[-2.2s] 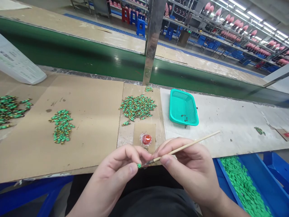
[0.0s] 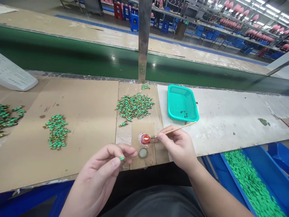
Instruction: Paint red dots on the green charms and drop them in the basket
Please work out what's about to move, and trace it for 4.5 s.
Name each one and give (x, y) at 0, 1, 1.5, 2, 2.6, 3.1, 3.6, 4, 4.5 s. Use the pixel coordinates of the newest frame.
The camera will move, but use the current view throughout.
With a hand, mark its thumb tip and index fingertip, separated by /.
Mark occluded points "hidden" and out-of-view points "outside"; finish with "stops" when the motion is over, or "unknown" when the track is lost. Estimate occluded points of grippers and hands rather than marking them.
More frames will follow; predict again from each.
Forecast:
thin wooden brush: (174, 130) (181, 145) (181, 148) (184, 151) (182, 148) (182, 148) (187, 150) stops
small green charm: (122, 159) (134, 164) (134, 167) (136, 167) stops
left hand: (123, 155)/(121, 162) (135, 158)/(135, 167) (135, 161)/(135, 168) (135, 162)/(136, 170) (134, 163)/(135, 170) (134, 163)/(135, 170) (135, 164)/(134, 172) stops
right hand: (156, 134)/(157, 138) (157, 155)/(158, 156) (153, 161)/(153, 162) (151, 164)/(151, 163) (153, 160)/(154, 161) (152, 162)/(153, 162) (153, 164)/(154, 165) (152, 163)/(153, 164) (154, 162)/(155, 163)

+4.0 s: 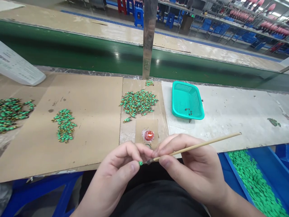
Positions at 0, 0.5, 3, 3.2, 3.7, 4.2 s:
thin wooden brush: (193, 147) (194, 146) (197, 107) (199, 112) (202, 139) (195, 163)
small green charm: (141, 163) (141, 163) (126, 141) (118, 147) (103, 166) (130, 162)
left hand: (141, 158)/(140, 167) (141, 157)/(139, 166) (122, 139)/(122, 145) (117, 141)/(122, 148) (102, 161)/(108, 169) (125, 160)/(131, 171)
right hand: (157, 159)/(158, 160) (158, 158)/(160, 159) (186, 105)/(182, 106) (184, 110)/(183, 113) (165, 134)/(166, 138) (147, 156)/(147, 162)

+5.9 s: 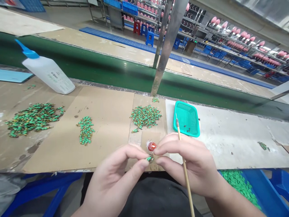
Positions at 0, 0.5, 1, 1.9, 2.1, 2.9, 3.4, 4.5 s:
thin wooden brush: (185, 168) (189, 170) (187, 173) (185, 173) (184, 172) (183, 170) (195, 156) (197, 159)
small green charm: (149, 159) (157, 175) (157, 174) (155, 174) (154, 172) (153, 159) hidden hidden
tiny bronze metal cap: (153, 159) (159, 172) hidden hidden hidden (155, 160) hidden hidden
left hand: (145, 158)/(149, 165) (138, 182)/(153, 181) (139, 185)/(152, 183) (141, 176)/(152, 179) (141, 174)/(150, 179) (154, 158)/(150, 171) (146, 117)/(147, 118) (97, 127)/(94, 130)
right hand: (155, 161)/(153, 159) (157, 177)/(157, 176) (161, 177)/(157, 178) (158, 176)/(157, 179) (157, 174)/(157, 179) (155, 158)/(155, 164) (180, 141)/(170, 149) (180, 146)/(173, 146)

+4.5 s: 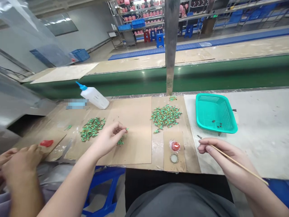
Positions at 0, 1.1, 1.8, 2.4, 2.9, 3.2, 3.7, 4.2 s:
thin wooden brush: (233, 160) (224, 143) (210, 137) (199, 133) (202, 134) (210, 143) (213, 147) (219, 149)
small green charm: hidden (140, 140) (159, 150) (163, 150) (165, 149) (174, 159) (175, 160) (175, 162)
left hand: (125, 129)/(124, 132) (145, 142)/(141, 139) (159, 151)/(153, 150) (165, 153)/(161, 151) (168, 148)/(166, 154) (175, 154)/(172, 163) (175, 157)/(173, 165) (175, 158)/(173, 165)
right hand: (204, 144)/(198, 143) (201, 139)/(195, 140) (194, 137)/(190, 140) (185, 137)/(187, 140) (188, 137)/(190, 140) (192, 150)/(195, 148) (190, 156)/(190, 152) (191, 159)/(190, 156)

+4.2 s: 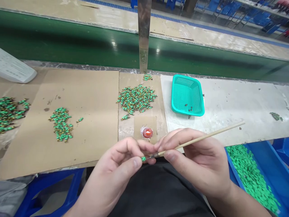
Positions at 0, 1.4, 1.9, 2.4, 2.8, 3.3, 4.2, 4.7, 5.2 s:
thin wooden brush: (196, 140) (229, 125) (193, 100) (199, 102) (205, 140) (191, 164) (184, 169) (187, 167) (181, 168)
small green charm: (144, 159) (134, 155) (134, 153) (133, 151) (145, 152) (150, 158) (151, 162) stops
tiny bronze metal cap: hidden hidden hidden hidden hidden (159, 157) (156, 161) (155, 163) hidden
left hand: (144, 155)/(141, 163) (137, 151)/(130, 157) unknown
right hand: (163, 154)/(163, 153) (196, 123)/(198, 123) (185, 100)/(184, 102) (186, 102)/(184, 105) (172, 136)/(178, 137) (158, 157)/(160, 160) (160, 164)/(154, 169) (156, 163)/(156, 168) (160, 163)/(154, 173)

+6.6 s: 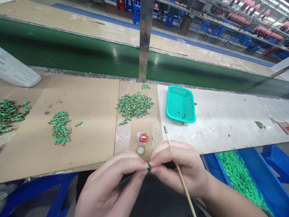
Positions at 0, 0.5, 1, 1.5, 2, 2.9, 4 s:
thin wooden brush: (180, 172) (176, 164) (179, 166) (179, 166) (180, 166) (201, 145) (166, 128)
small green charm: (149, 167) (148, 159) (148, 161) (148, 160) (146, 158) hidden hidden
small green charm: (79, 124) (79, 124) (79, 124) (79, 124) (79, 124) hidden (127, 147)
left hand: (139, 170)/(146, 173) (143, 160)/(146, 166) (145, 160)/(148, 166) (147, 161)/(148, 167) (144, 156)/(143, 161) (74, 125)/(77, 128) (125, 149)/(123, 151)
right hand: (150, 170)/(150, 174) (146, 163)/(150, 165) (143, 176)/(150, 168) (145, 166)/(149, 167) (148, 159)/(150, 163) (186, 133)/(180, 135) (154, 132)/(156, 132)

